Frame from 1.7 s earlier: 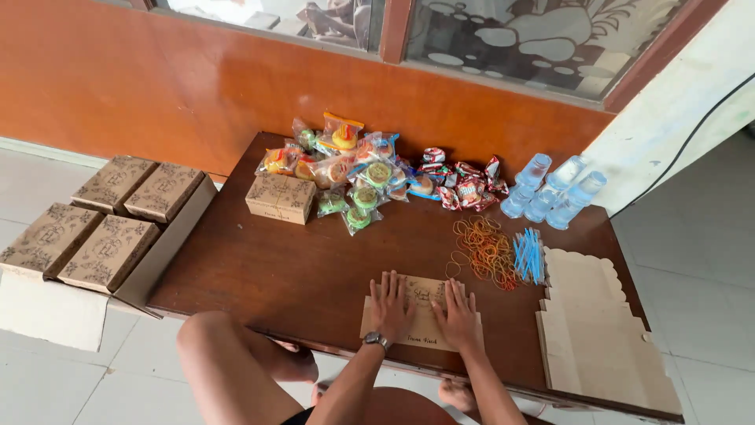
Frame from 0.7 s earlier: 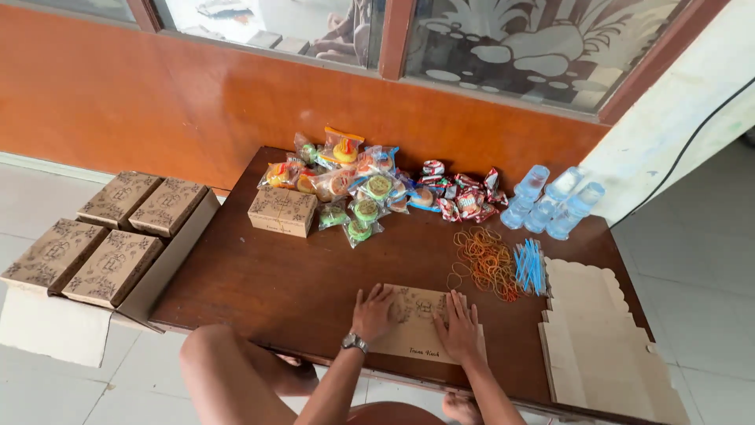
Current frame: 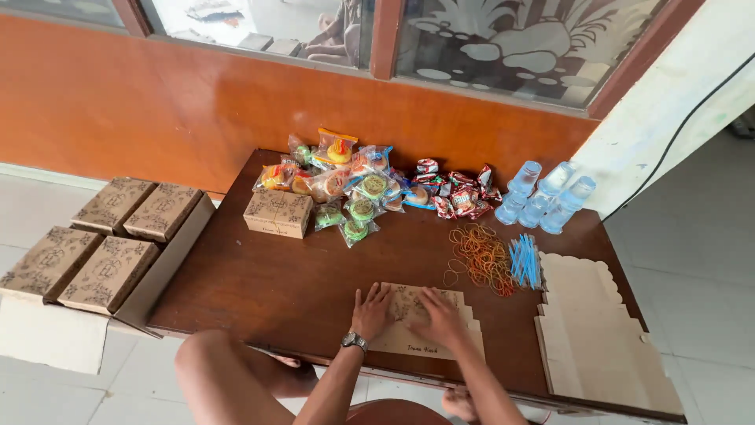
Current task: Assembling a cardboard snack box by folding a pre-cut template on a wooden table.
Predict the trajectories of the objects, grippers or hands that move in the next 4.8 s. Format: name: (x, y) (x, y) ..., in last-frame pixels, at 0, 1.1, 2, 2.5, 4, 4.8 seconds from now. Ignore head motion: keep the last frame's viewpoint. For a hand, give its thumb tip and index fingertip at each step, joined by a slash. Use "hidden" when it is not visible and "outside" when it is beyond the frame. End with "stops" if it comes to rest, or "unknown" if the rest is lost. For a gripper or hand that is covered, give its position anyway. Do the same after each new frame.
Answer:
brown cardboard snack box template: (418, 320) (422, 308) (423, 310) (424, 309) (420, 297) (420, 300)
left hand: (393, 315)/(393, 291) (394, 331)/(392, 300) (398, 301)/(397, 306) (396, 304)/(390, 299) (422, 363)/(428, 336) (430, 371)/(427, 340)
right hand: (405, 325)/(415, 294) (454, 263)/(463, 274) (433, 345)/(440, 324) (440, 370)/(429, 365) (448, 385)/(456, 345) (440, 361)/(450, 337)

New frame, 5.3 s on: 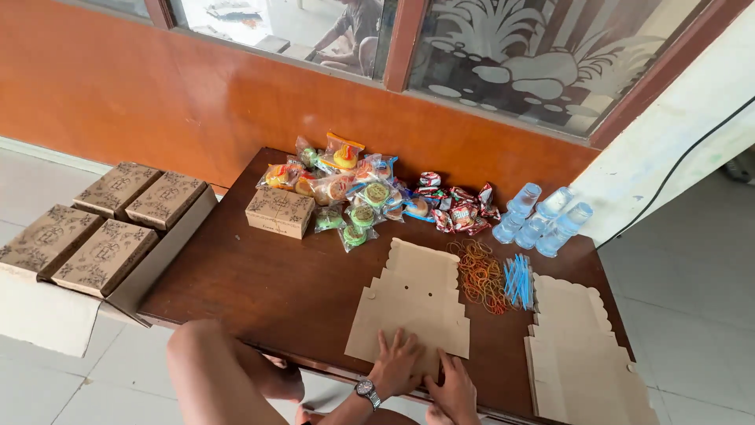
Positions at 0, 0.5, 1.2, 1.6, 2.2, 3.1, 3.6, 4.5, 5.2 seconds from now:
left hand: (419, 376)/(420, 349) (420, 376)/(420, 350) (423, 375)/(420, 348) (424, 378)/(420, 348) (420, 372)/(420, 348) (361, 352)/(346, 331) (378, 355)/(353, 333) (381, 355)/(354, 330) (409, 360)/(403, 354)
right hand: (426, 376)/(440, 347) (429, 374)/(440, 353) (430, 377)/(438, 354) (431, 388)/(437, 370) (427, 365)/(431, 347) (427, 342)/(430, 323) stops

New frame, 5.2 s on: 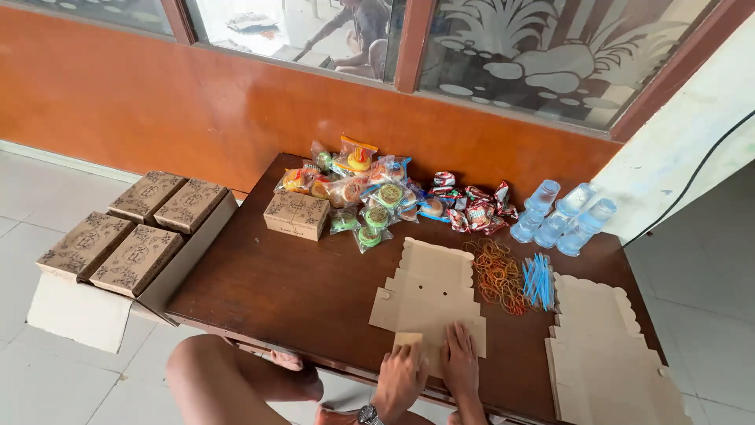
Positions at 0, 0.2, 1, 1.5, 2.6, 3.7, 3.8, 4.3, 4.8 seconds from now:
left hand: (425, 359)/(419, 353) (414, 370)/(413, 374) (394, 367)/(396, 356) (401, 356)/(397, 337) (386, 357)/(396, 350) (394, 365)/(385, 350) (395, 365)/(375, 328) (389, 357)/(406, 320) (402, 368)/(419, 333)
right hand: (443, 341)/(448, 323) (445, 344)/(444, 326) (415, 343)/(434, 336) (416, 343)/(435, 334) (417, 344)/(434, 336) (416, 344)/(435, 335) (416, 344)/(435, 335) (418, 345)/(435, 335) (412, 344)/(431, 330)

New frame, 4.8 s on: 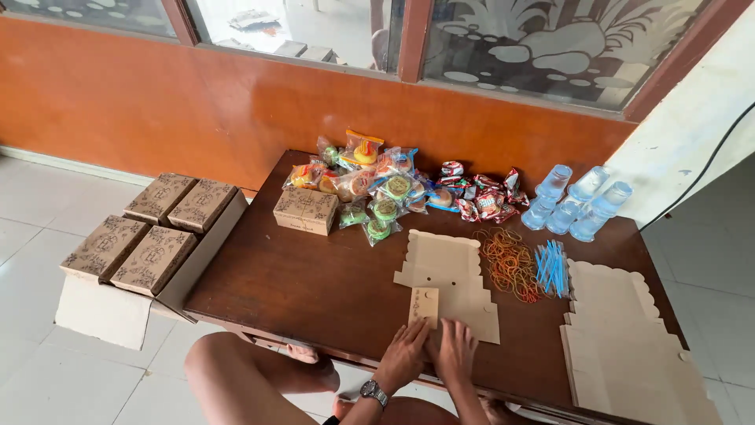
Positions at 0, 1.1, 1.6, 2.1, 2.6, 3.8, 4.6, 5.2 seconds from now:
left hand: (414, 357)/(430, 323) (419, 319)/(415, 297) (417, 305)/(412, 292) (418, 314)/(413, 297) (407, 336)/(407, 326) (412, 349)/(422, 328) stops
right hand: (423, 334)/(442, 319) (422, 337)/(421, 316) (426, 337)/(422, 318) (422, 336)/(422, 316) (423, 336)/(421, 316) (491, 323)/(504, 310) (482, 325)/(495, 326) (460, 334)/(463, 321)

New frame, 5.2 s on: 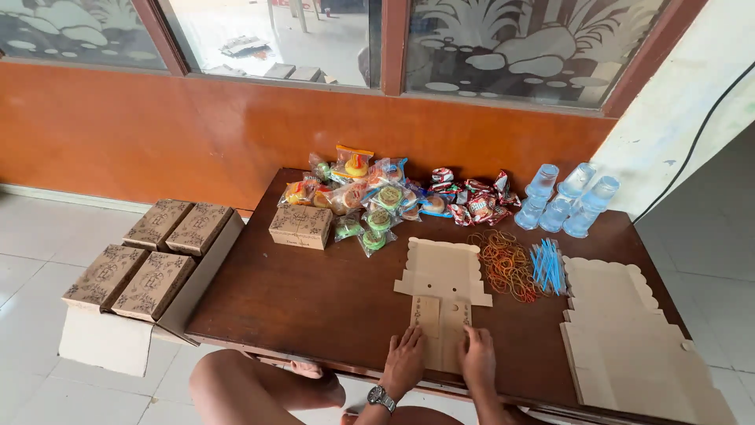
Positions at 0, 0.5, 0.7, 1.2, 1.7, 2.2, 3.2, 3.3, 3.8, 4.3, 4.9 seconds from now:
left hand: (414, 357)/(425, 337) (414, 355)/(425, 338) (416, 354)/(425, 338) (415, 355)/(424, 339) (416, 354)/(424, 337) (418, 337)/(420, 340) (421, 317)/(391, 290) (420, 319)/(391, 290) (414, 319)/(415, 285) (411, 323)/(421, 297) (422, 315)/(421, 289)
right hand: (463, 339)/(464, 325) (458, 337)/(469, 315) (454, 334)/(469, 305) (451, 332)/(468, 309) (464, 337)/(473, 335) (466, 330)/(482, 347) (469, 330)/(496, 307) (468, 329)/(492, 305) (468, 331)/(487, 294) (466, 330)/(462, 294) (461, 330)/(463, 296)

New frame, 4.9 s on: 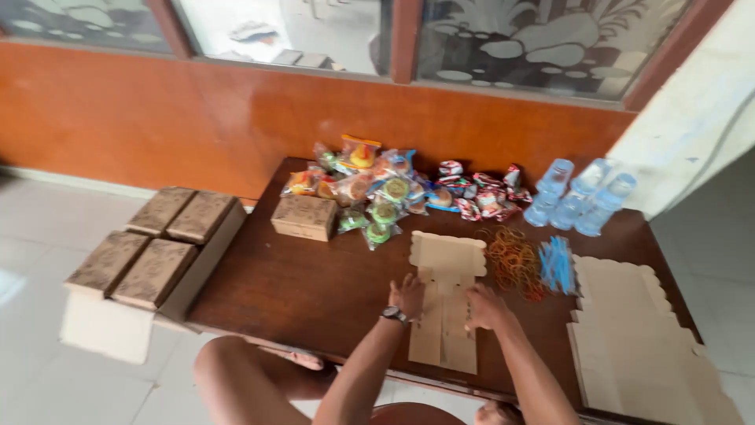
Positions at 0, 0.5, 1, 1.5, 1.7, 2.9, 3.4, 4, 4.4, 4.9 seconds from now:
left hand: (423, 312)/(423, 286) (425, 319)/(424, 283) (422, 308)/(426, 284) (422, 308)/(425, 297) (423, 303)/(427, 306) (416, 319)/(426, 299) (428, 288)/(423, 293) (425, 291)/(419, 276) (422, 294)/(437, 268) (437, 290)/(434, 269)
right hand: (463, 329)/(466, 294) (470, 334)/(471, 293) (467, 335)/(470, 296) (471, 334)/(470, 296) (468, 332)/(468, 306) (471, 331)/(473, 299) (474, 284)/(476, 295) (475, 284)/(490, 278) (470, 288)/(470, 276) (463, 291)/(471, 273)

